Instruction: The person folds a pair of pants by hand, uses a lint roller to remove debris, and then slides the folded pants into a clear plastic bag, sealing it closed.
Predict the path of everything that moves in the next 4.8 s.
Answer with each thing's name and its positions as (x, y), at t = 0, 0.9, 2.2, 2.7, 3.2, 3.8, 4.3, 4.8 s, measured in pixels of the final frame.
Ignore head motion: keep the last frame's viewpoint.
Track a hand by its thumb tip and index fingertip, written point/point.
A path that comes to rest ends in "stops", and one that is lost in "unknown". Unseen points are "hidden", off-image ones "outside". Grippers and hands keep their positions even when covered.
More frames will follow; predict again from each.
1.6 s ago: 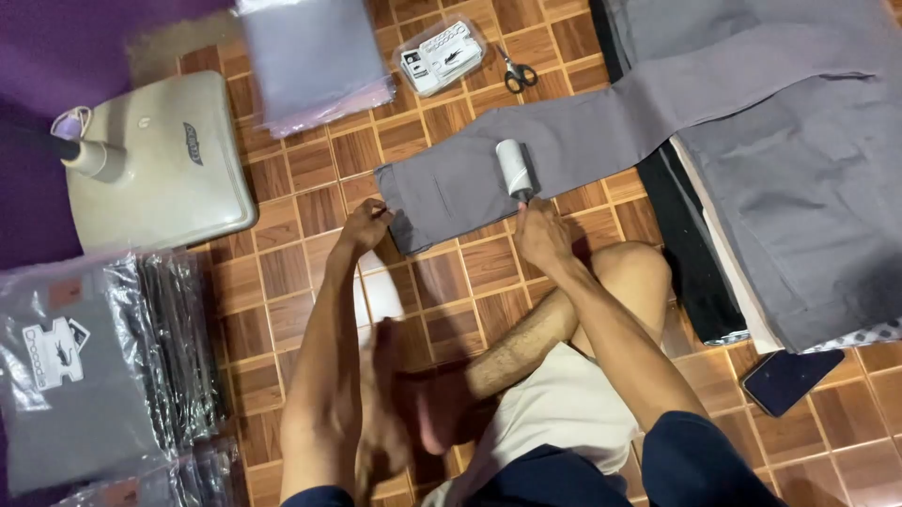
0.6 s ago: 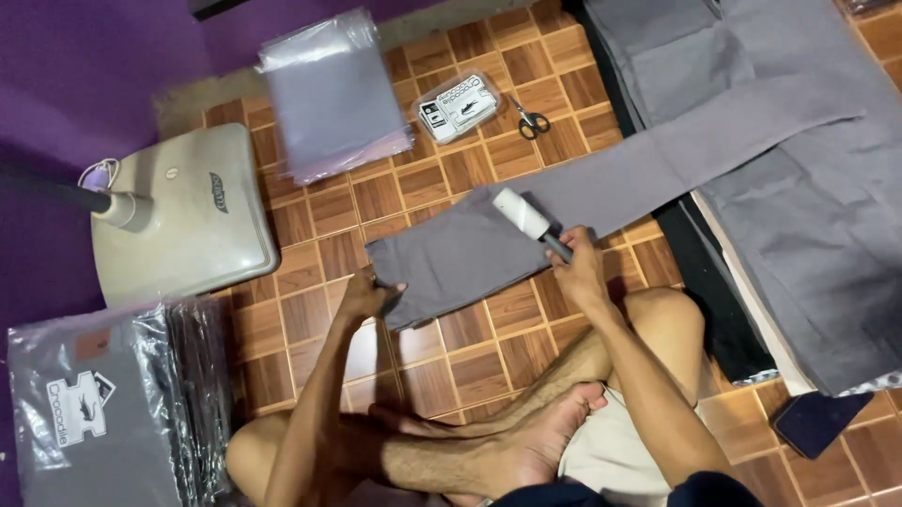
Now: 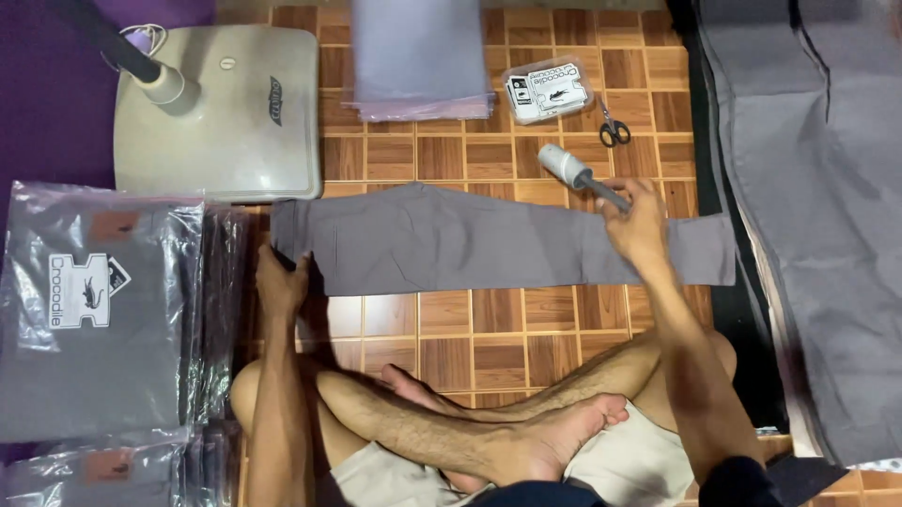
gray pants with brown patch: (472, 242) (473, 246) (460, 240) (427, 234) (444, 222) stops
white lint roller with gray handle: (578, 175) (576, 136) (576, 136) (576, 136) (576, 136) (576, 136) (618, 154) (628, 257)
left hand: (307, 255)/(274, 246) (317, 275)/(267, 244) (543, 223)/(539, 217) (456, 258)/(434, 239) (466, 257)/(449, 232) (475, 274)/(474, 239) (482, 285)/(473, 238) (482, 280)/(473, 234)
right hand: (600, 206)/(605, 190) (701, 244)/(723, 242) (640, 247)/(648, 236) (577, 289)/(602, 259) (579, 266)/(590, 237) (607, 215)/(614, 182) (654, 144)/(657, 139) (616, 307)/(631, 298)

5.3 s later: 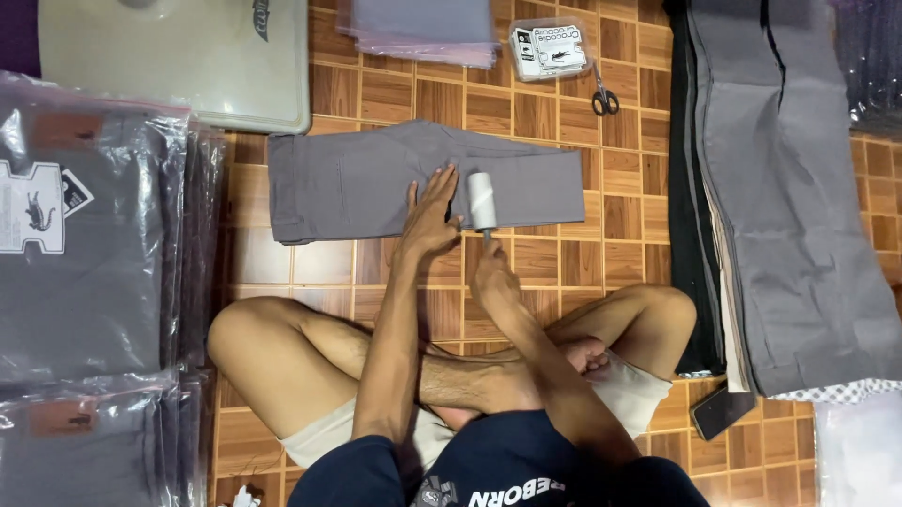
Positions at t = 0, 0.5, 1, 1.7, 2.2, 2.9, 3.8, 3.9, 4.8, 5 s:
white lint roller with gray handle: (483, 213) (530, 203) (577, 194) (491, 180) (558, 179) (575, 185) (526, 185) (553, 184) (590, 157) (577, 157)
left hand: (461, 220)/(455, 172) (461, 217)/(458, 169) (462, 215)/(463, 176) (464, 207)/(467, 179) (466, 192)/(464, 178) (455, 187)/(460, 167) (453, 187)/(456, 162) (454, 187)/(457, 162) (461, 212)/(456, 169) (467, 214)/(461, 170)
right hand: (490, 268)/(496, 249) (532, 250)/(537, 243) (568, 244)/(582, 229) (494, 231)/(496, 222) (550, 224)/(555, 220) (567, 236)/(573, 227) (536, 220)/(539, 214) (551, 233)/(553, 224) (581, 203)/(578, 209) (575, 203)/(576, 204)

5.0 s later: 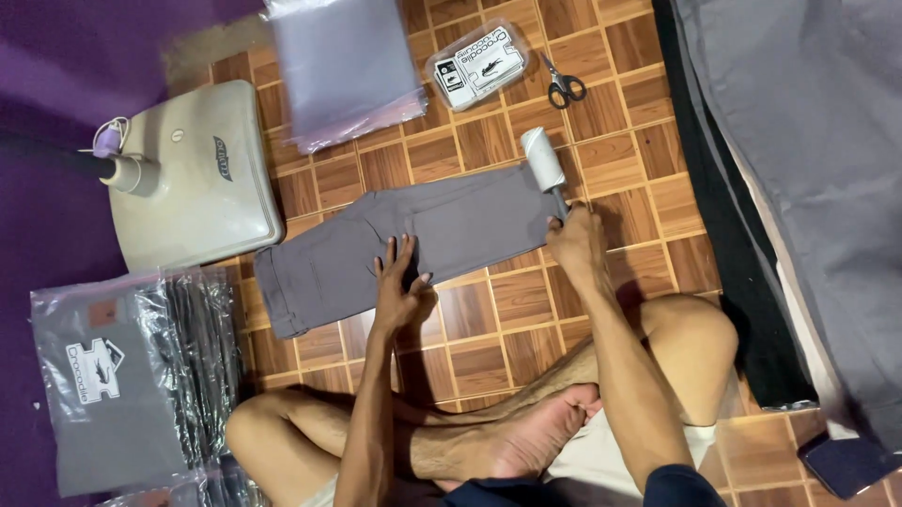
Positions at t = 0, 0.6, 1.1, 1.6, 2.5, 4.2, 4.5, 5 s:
gray pants with brown patch: (411, 230) (536, 191) (470, 218) (470, 212) (448, 237) (479, 244) stops
white lint roller with gray handle: (547, 172) (768, 128) (562, 158) (631, 140) (495, 204) (512, 261) (560, 244) (561, 235)
left hand: (433, 275)/(416, 235) (556, 248)/(544, 205) (538, 183)/(544, 189) (416, 203)/(419, 190) (403, 278)/(389, 250) (420, 281)/(409, 252) (423, 277)/(403, 251) (425, 279)/(412, 269)
right hand: (553, 226)/(563, 222) (684, 177)/(692, 190) (535, 227)/(543, 215) (578, 197)/(583, 198) (519, 238)/(516, 213) (521, 295)/(535, 286) (560, 275)/(575, 274) (556, 279)/(570, 269)

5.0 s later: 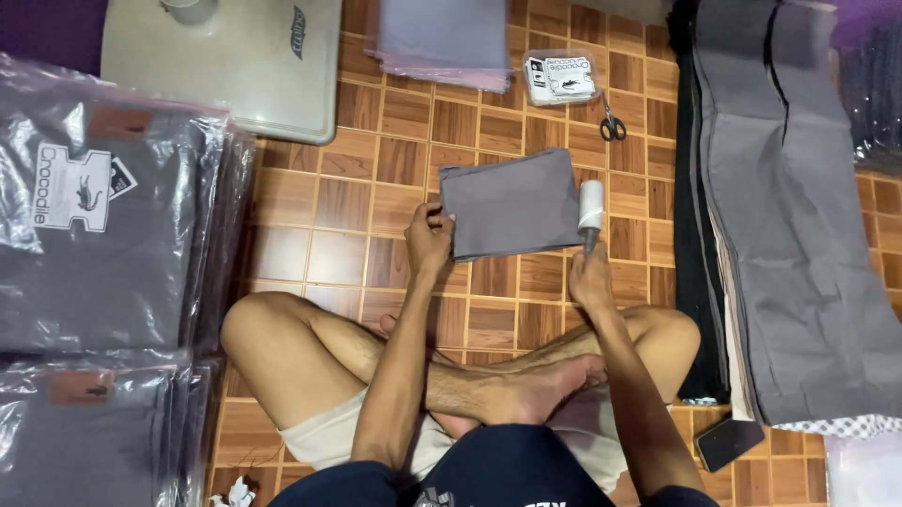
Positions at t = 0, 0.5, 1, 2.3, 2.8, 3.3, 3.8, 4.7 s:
white lint roller with gray handle: (591, 217) (471, 227) (533, 212) (526, 195) (499, 197) (565, 170) (582, 229) (550, 211)
left hand: (450, 218)/(439, 204) (443, 215)/(440, 212) (441, 211)/(437, 210) (460, 209)/(458, 190) stops
right hand: (575, 251)/(581, 249) (473, 277)/(484, 254) (538, 267)/(546, 238) (529, 246)/(531, 218) (518, 241)/(516, 217) (566, 209)/(574, 190) (565, 263)/(578, 264) (538, 253)/(552, 256)

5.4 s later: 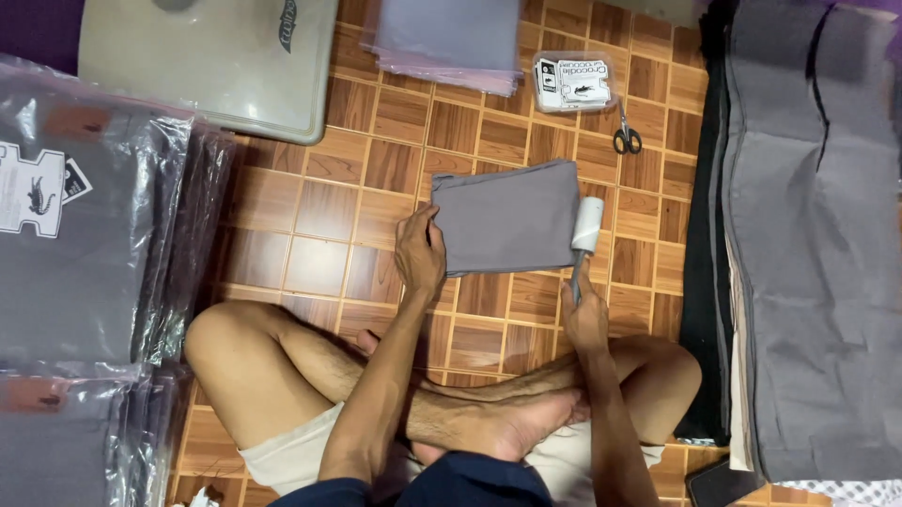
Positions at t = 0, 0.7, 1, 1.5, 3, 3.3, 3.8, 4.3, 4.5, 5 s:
gray pants with brown patch: (505, 218) (505, 218) (505, 218) (505, 218) (519, 232) (514, 280) (527, 300) (567, 226) (536, 223) (527, 229)
white lint roller with gray handle: (585, 238) (469, 234) (472, 241) (607, 264) (567, 232) (595, 257) (594, 244) (707, 255) (626, 243) (591, 248)
left hand: (432, 224)/(441, 212) (447, 232)/(457, 216) (457, 238)/(462, 223) (473, 237)/(471, 220) (478, 242)/(456, 216) (464, 256)/(447, 228) (478, 309)/(472, 274) (494, 257)/(510, 252) (457, 271)/(482, 255) (475, 260)/(447, 216)
right hand: (564, 286)/(579, 265) (462, 297)/(469, 259) (473, 300)/(473, 267) (591, 318)/(603, 298) (578, 264)/(599, 239) (588, 284)/(582, 306) (595, 281)/(597, 276) (662, 262)/(654, 259) (611, 275)/(607, 292) (585, 286)/(581, 284)

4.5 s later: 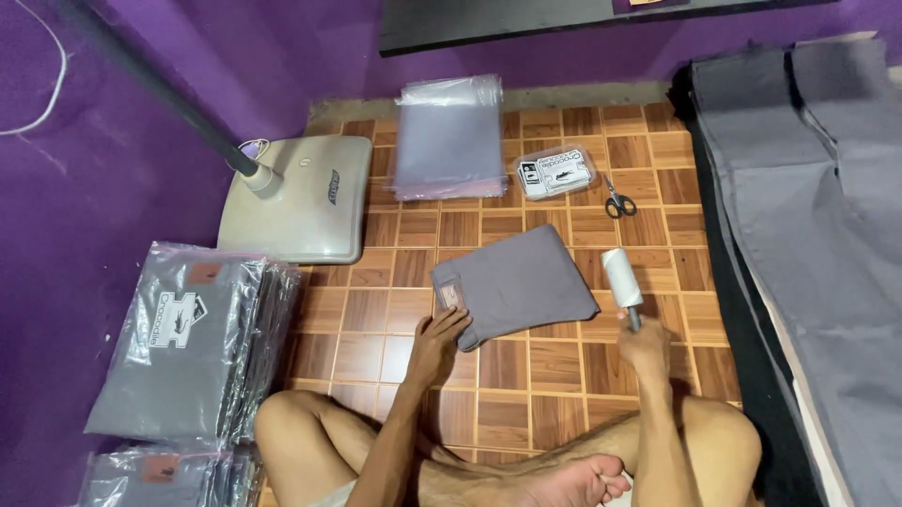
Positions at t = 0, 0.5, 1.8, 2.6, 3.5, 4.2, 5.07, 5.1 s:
white lint roller with gray handle: (624, 287) (571, 296) (498, 319) (604, 274) (559, 286) (465, 289) (615, 245) (619, 252)
left hand: (455, 338)/(473, 320) (473, 327)/(444, 294) (446, 308)/(442, 290) (467, 312)/(445, 290) (461, 308)/(439, 293) (451, 306)/(435, 292) (464, 306)/(451, 292) (464, 306)/(451, 292)
right hand: (619, 320)/(623, 339) (570, 331)/(576, 332) (501, 355)/(511, 355) (600, 304)/(603, 301) (562, 325)/(572, 315) (471, 324)/(479, 311) (616, 277)/(625, 276) (620, 285)/(628, 287)

